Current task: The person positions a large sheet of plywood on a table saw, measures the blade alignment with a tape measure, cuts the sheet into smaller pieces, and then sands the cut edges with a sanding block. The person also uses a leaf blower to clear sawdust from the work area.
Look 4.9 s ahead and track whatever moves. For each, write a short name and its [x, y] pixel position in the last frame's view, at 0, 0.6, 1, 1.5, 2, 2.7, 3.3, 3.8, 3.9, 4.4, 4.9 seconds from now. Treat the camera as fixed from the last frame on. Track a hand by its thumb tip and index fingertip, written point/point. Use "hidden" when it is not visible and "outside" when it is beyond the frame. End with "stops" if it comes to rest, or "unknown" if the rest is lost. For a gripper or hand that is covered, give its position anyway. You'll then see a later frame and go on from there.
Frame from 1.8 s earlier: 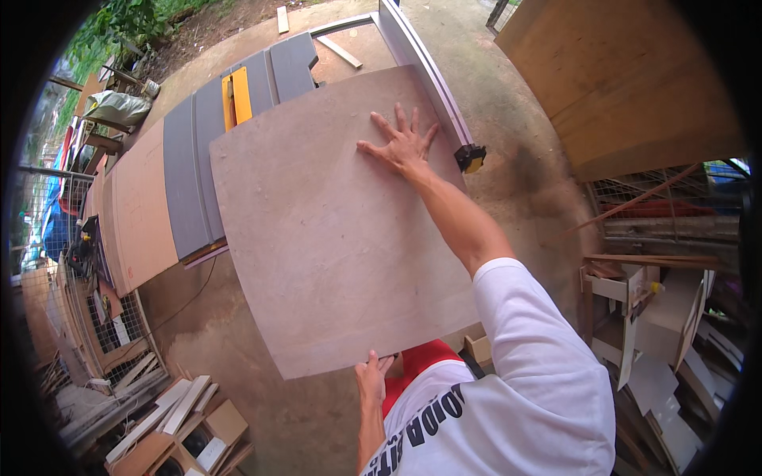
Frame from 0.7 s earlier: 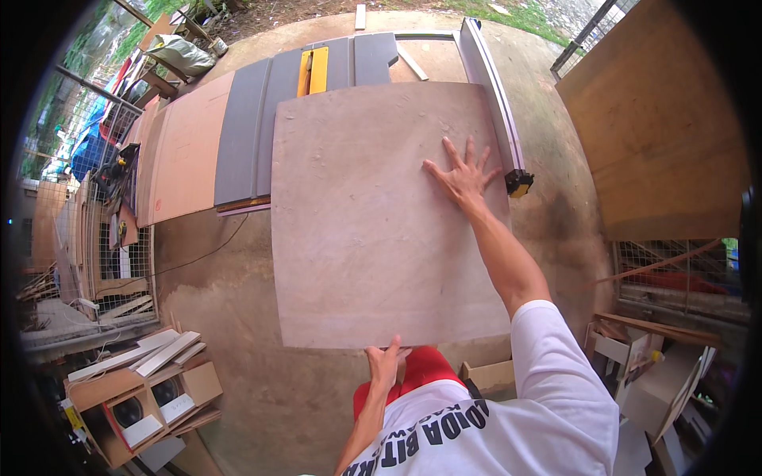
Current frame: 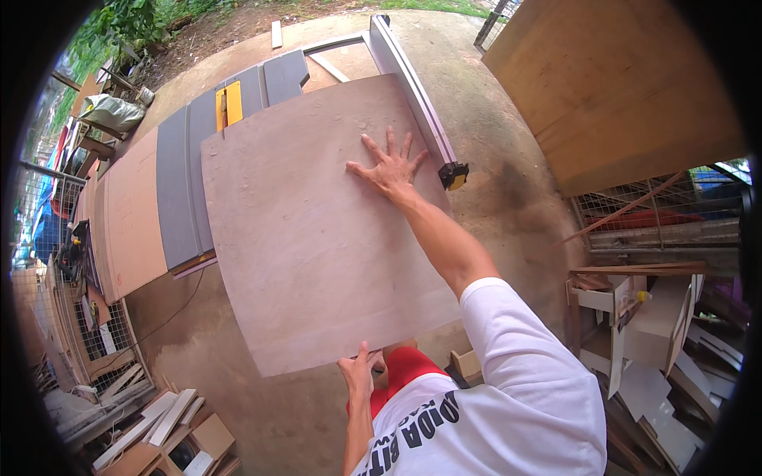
large plywood sheet: [331, 220] [327, 202] [316, 186] [319, 182] [316, 181] [310, 162] [310, 141] [304, 121] [304, 121] [311, 105] [305, 110]
left hand: [365, 343]/[366, 342] [356, 324]/[362, 326] [352, 309]/[354, 310] [371, 297]/[385, 308] [369, 295]/[383, 313] [364, 273]/[378, 296] [354, 251]/[368, 275] [345, 224]/[357, 248] [344, 216]/[355, 243] [334, 214]/[343, 236] [331, 214]/[317, 236]

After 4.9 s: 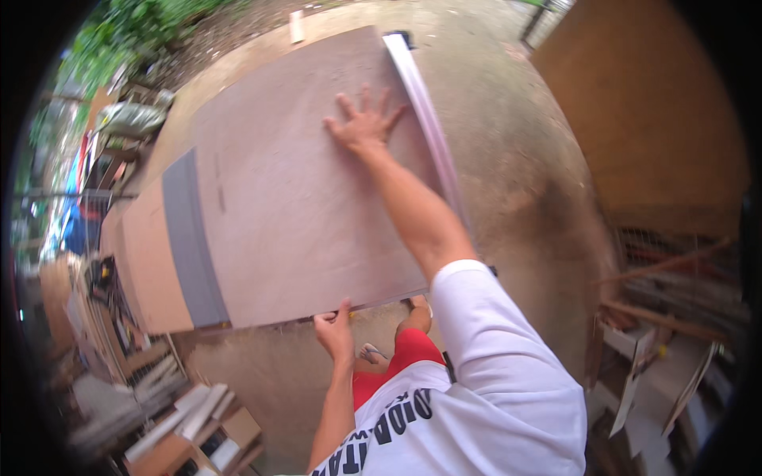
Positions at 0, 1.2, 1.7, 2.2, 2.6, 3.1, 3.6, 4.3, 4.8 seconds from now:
large plywood sheet: [312, 176] [318, 176] [305, 172] [291, 179] [293, 172] [303, 158] [301, 153] [294, 146] [289, 141]
left hand: [348, 299]/[335, 315] [326, 310]/[269, 319] [322, 303]/[268, 312] [357, 296]/[327, 257] [358, 290]/[331, 252] [356, 282]/[326, 241] [354, 273]/[323, 229] unknown

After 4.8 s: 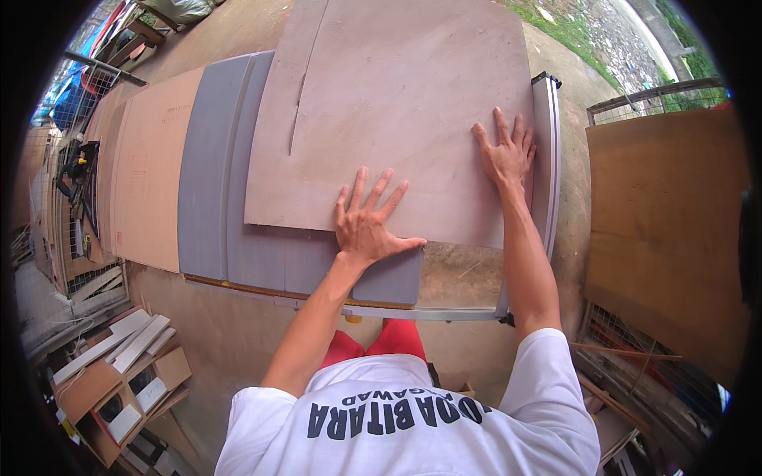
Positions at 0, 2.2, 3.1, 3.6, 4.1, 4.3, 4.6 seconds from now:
large plywood sheet: [399, 107] [395, 75] [398, 60] [433, 65] [429, 74] [428, 71] [438, 32]
left hand: [421, 243]/[407, 185] [416, 319]/[405, 312] [243, 255]/[249, 243] [306, 355]/[307, 352] [315, 414]/[315, 409] [320, 418]/[320, 413] [351, 443]/[348, 438]
right hand: [476, 129]/[499, 111] [449, 190]/[449, 142] [460, 178]/[444, 132] [447, 164]/[442, 125] [471, 117]/[454, 96] [483, 89]/[473, 80] [500, 16]/[495, 4]

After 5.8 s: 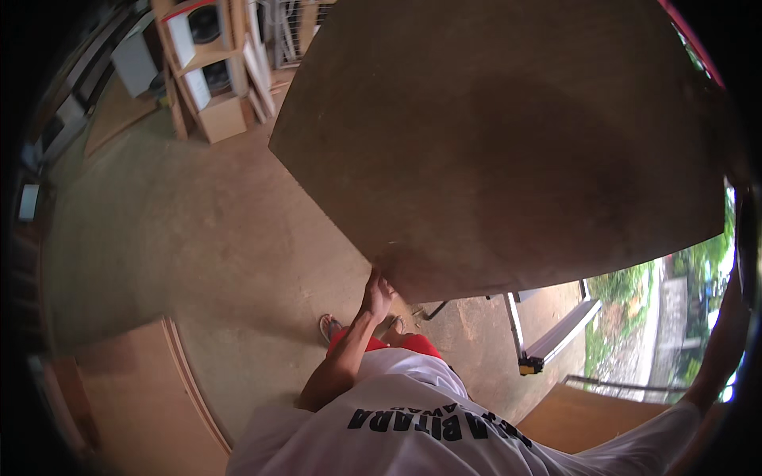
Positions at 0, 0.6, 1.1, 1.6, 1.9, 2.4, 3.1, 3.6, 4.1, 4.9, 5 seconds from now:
large plywood sheet: [500, 143] [286, 252] [207, 243] [201, 242] [200, 233] [225, 230] stops
left hand: [362, 261]/[377, 254] [201, 349]/[208, 369] [232, 310]/[235, 316] [229, 259]/[229, 261] [227, 257]/[227, 259] [215, 322]/[234, 323] [187, 354]/[200, 365] [118, 210]/[120, 218] [110, 213]/[112, 212] [139, 103]/[145, 104] [129, 116]/[137, 121]
right hand: [639, 62]/[632, 56] [329, 143]/[329, 148] [196, 155]/[196, 164] [434, 375]/[437, 376] [410, 404]/[414, 409] [413, 357]/[418, 364] [338, 244]/[345, 253] [285, 167]/[287, 174] [303, 203]/[303, 199] [143, 92]/[132, 106] [133, 81]/[121, 96]

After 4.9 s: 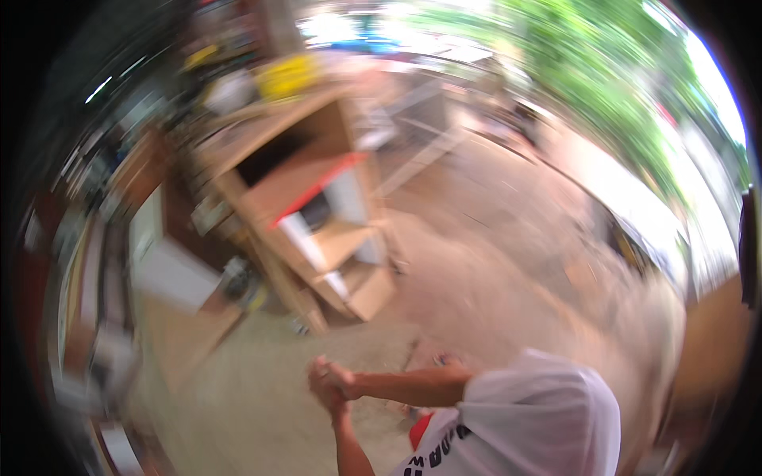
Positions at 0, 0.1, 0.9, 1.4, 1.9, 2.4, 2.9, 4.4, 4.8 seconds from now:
sandpaper sheet: hidden hidden [486, 113] [486, 113] [486, 113] [486, 113] [484, 115] [471, 93] [418, 70]
black cordless leaf blower: hidden [499, 100] [499, 100] [499, 100] [499, 100] [499, 100] [499, 100] [498, 94] [526, 90]
left hand: [328, 367]/[321, 358] [302, 383]/[304, 376] [445, 302]/[473, 308] [332, 376]/[340, 367] [440, 250]/[433, 251] [465, 135]/[465, 132] [471, 119]/[477, 118] [452, 85]/[454, 85] [408, 72]/[407, 73]
right hand: [322, 352]/[305, 373] [302, 354]/[285, 378] [466, 307]/[465, 304] [564, 393]/[570, 393] [537, 314]/[534, 320] [543, 288]/[540, 292] [521, 206]/[524, 211] [495, 97]/[499, 101] [522, 98]/[526, 103]

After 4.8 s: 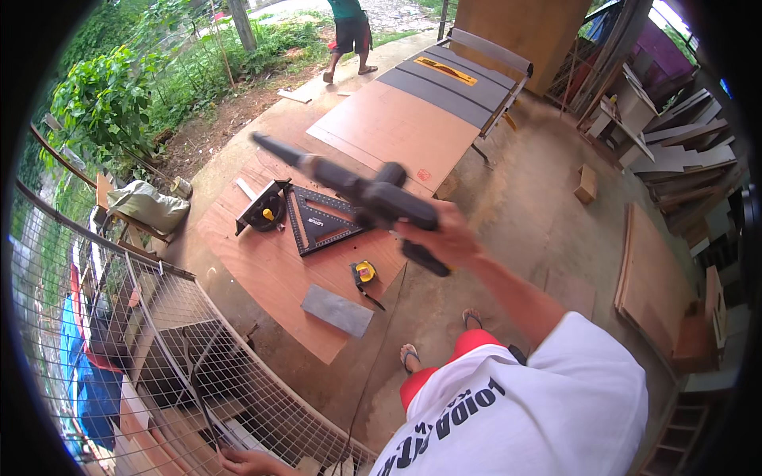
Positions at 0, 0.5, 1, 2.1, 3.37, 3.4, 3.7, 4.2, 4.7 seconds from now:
sandpaper sheet: [214, 431] [273, 312] [343, 263] [391, 389] [545, 337] [555, 325] [594, 317] [652, 285] [665, 294]
black cordless leaf blower: [379, 200] [551, 195] [570, 121] [363, 162] [397, 173] stops
gray sanding block: [337, 311] [337, 311] [337, 311] [337, 311] [531, 349] [540, 340] [591, 317] [647, 289] [659, 302]
left hand: [221, 448]/[217, 443] [232, 325]/[225, 329] [286, 334]/[258, 357] [379, 450]/[369, 434] [543, 366]/[523, 375] [554, 358]/[536, 372] [599, 325]/[583, 338] [655, 291]/[645, 300] [664, 298]/[659, 307]
right hand: [401, 227]/[401, 215] [562, 204]/[561, 202] [566, 123]/[567, 124] [360, 162]/[364, 158] [535, 337]/[519, 372] [542, 333]/[530, 368] [588, 314]/[594, 339] [647, 289]/[649, 309] [660, 300]/[659, 313]

